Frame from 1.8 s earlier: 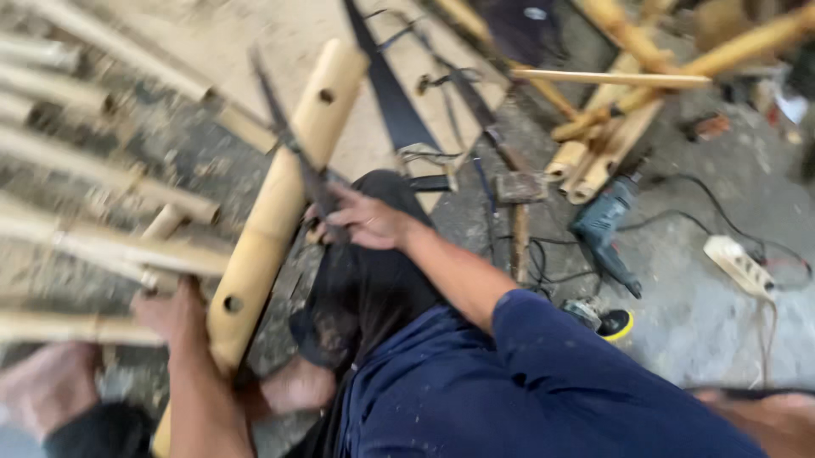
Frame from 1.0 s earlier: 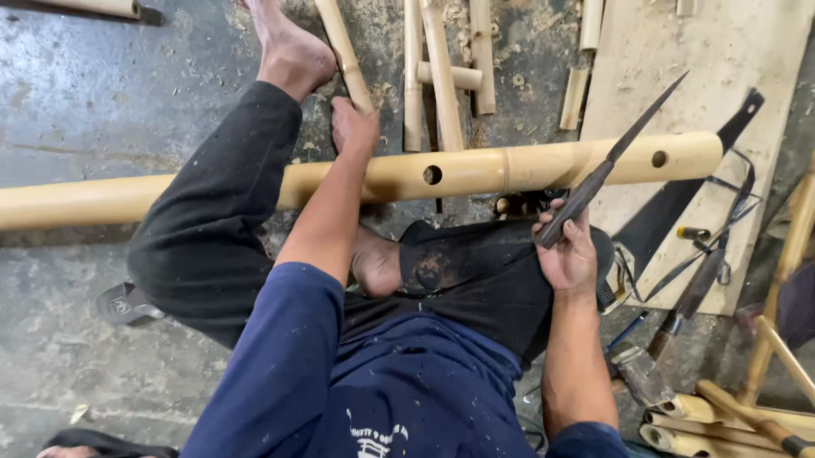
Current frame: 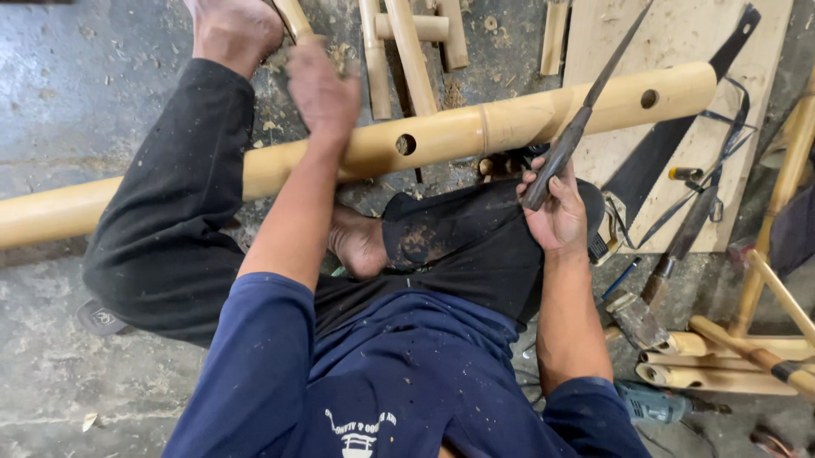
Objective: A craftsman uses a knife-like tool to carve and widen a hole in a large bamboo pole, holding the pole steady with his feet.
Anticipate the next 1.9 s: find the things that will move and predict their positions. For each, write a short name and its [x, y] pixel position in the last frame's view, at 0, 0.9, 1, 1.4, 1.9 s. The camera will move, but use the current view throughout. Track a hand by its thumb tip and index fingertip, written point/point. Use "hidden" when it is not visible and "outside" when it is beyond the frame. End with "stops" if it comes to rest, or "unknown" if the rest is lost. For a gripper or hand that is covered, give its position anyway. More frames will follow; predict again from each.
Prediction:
long carving knife with dark handle: [586, 109] [581, 117] [580, 115] [578, 123] [580, 128]
thin bamboo stick: [374, 53] [340, 66] [358, 78] [334, 90] [331, 92]
left hand: [354, 64]/[322, 54] [352, 73]/[352, 70] [377, 91]/[368, 82] [417, 155]/[408, 132] [428, 167]/[425, 142]

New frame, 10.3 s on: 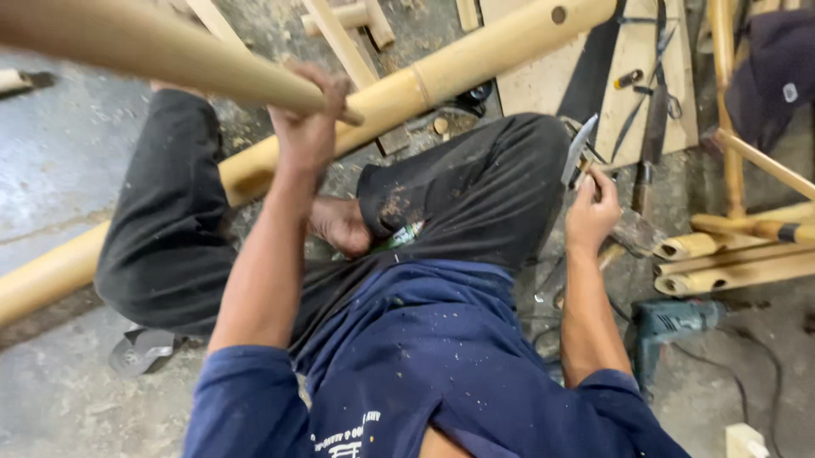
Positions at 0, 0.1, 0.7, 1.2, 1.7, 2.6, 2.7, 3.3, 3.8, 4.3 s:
large bamboo pole with holes: [341, 125] [341, 125] [325, 146] [334, 144] [332, 145] [331, 134] [329, 132] [330, 144] stops
long carving knife with dark handle: [578, 153] [586, 135] [575, 155] stops
thin bamboo stick: [159, 48] [159, 56] [220, 62] [179, 116] [203, 154] [200, 224] [192, 246] [231, 299] [248, 295] [218, 304]
blue pencil: [605, 196] [605, 196] [605, 196] [605, 196] [605, 196] hidden hidden [484, 49] [397, 47] [417, 112]
left hand: [343, 82]/[330, 91] [346, 85]/[333, 100] [366, 146]/[336, 131] [351, 148]/[345, 122] [367, 157]/[350, 126] [375, 160]/[351, 134] [372, 160]/[348, 127] [360, 157]/[338, 112] [358, 151]/[335, 112] [360, 159]/[338, 111]
right hand: [592, 187]/[591, 174] [571, 153]/[570, 141] [524, 127]/[528, 117] [492, 109]/[494, 100] [517, 110]/[514, 103] [610, 217]/[620, 197] [608, 217]/[621, 195] [482, 52]/[479, 52] [392, 39]/[395, 54] [417, 116]/[409, 112]

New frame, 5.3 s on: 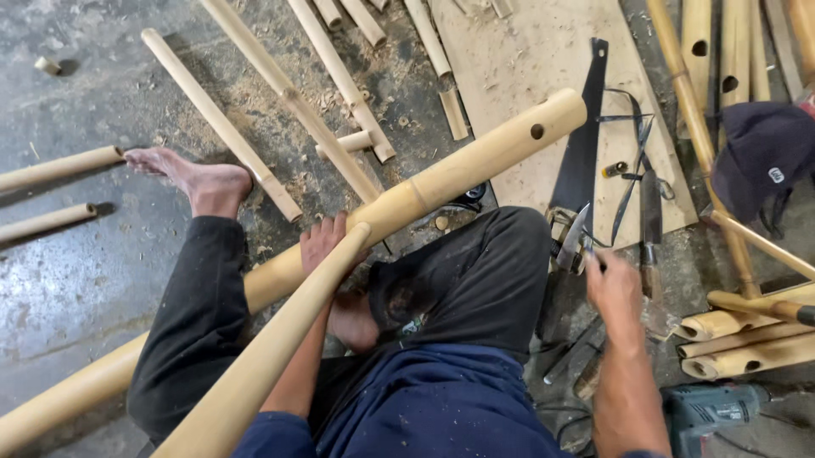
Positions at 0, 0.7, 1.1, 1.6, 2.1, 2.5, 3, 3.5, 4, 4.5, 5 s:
large bamboo pole with holes: [331, 244] [303, 252] [302, 251] [311, 248] [317, 248] [314, 244] [314, 235] [313, 240] [316, 239] [318, 235] [319, 232]
thin bamboo stick: [261, 363] [336, 344] [358, 337] [352, 334] [355, 330] [353, 329] stops
thin bamboo stick: [290, 98] [290, 98] [273, 97] [278, 106] [311, 91] [315, 97] [292, 107] [279, 108] [315, 95] [318, 95] [294, 105]
left hand: [370, 253]/[346, 224] [356, 238]/[338, 220] [352, 238]/[338, 218] [355, 237]/[338, 217] [355, 234]/[338, 218] [343, 225]/[335, 215] stops
right hand: [589, 262]/[595, 261] [309, 146]/[324, 116] [287, 160]/[306, 138] [291, 153]/[303, 138] [298, 143]/[314, 127] [306, 137]/[324, 119] [299, 140]/[311, 118] [294, 145]/[303, 128] [308, 130]/[322, 113] [307, 127]/[325, 106] [297, 134]/[313, 110]

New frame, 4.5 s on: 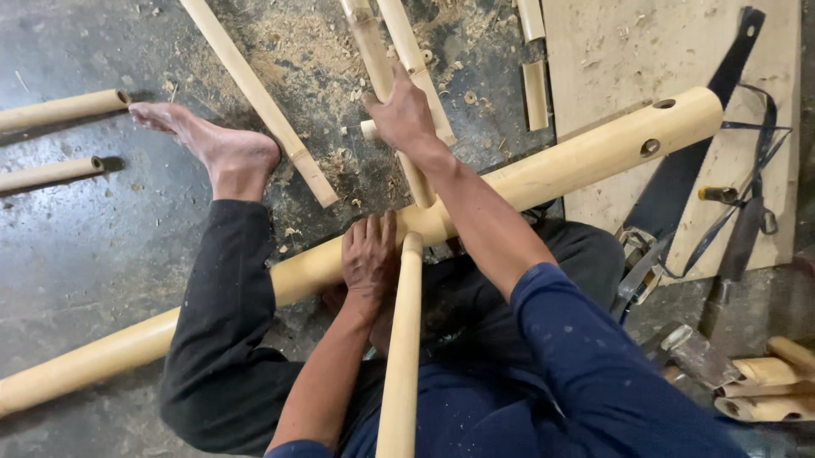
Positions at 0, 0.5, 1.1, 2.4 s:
thin bamboo stick: [369, 45] [338, 57] [381, 77] [363, 87]
right hand: [362, 108]/[385, 76] [349, 116]/[371, 82] [383, 172]/[396, 154] [383, 169]/[390, 139]

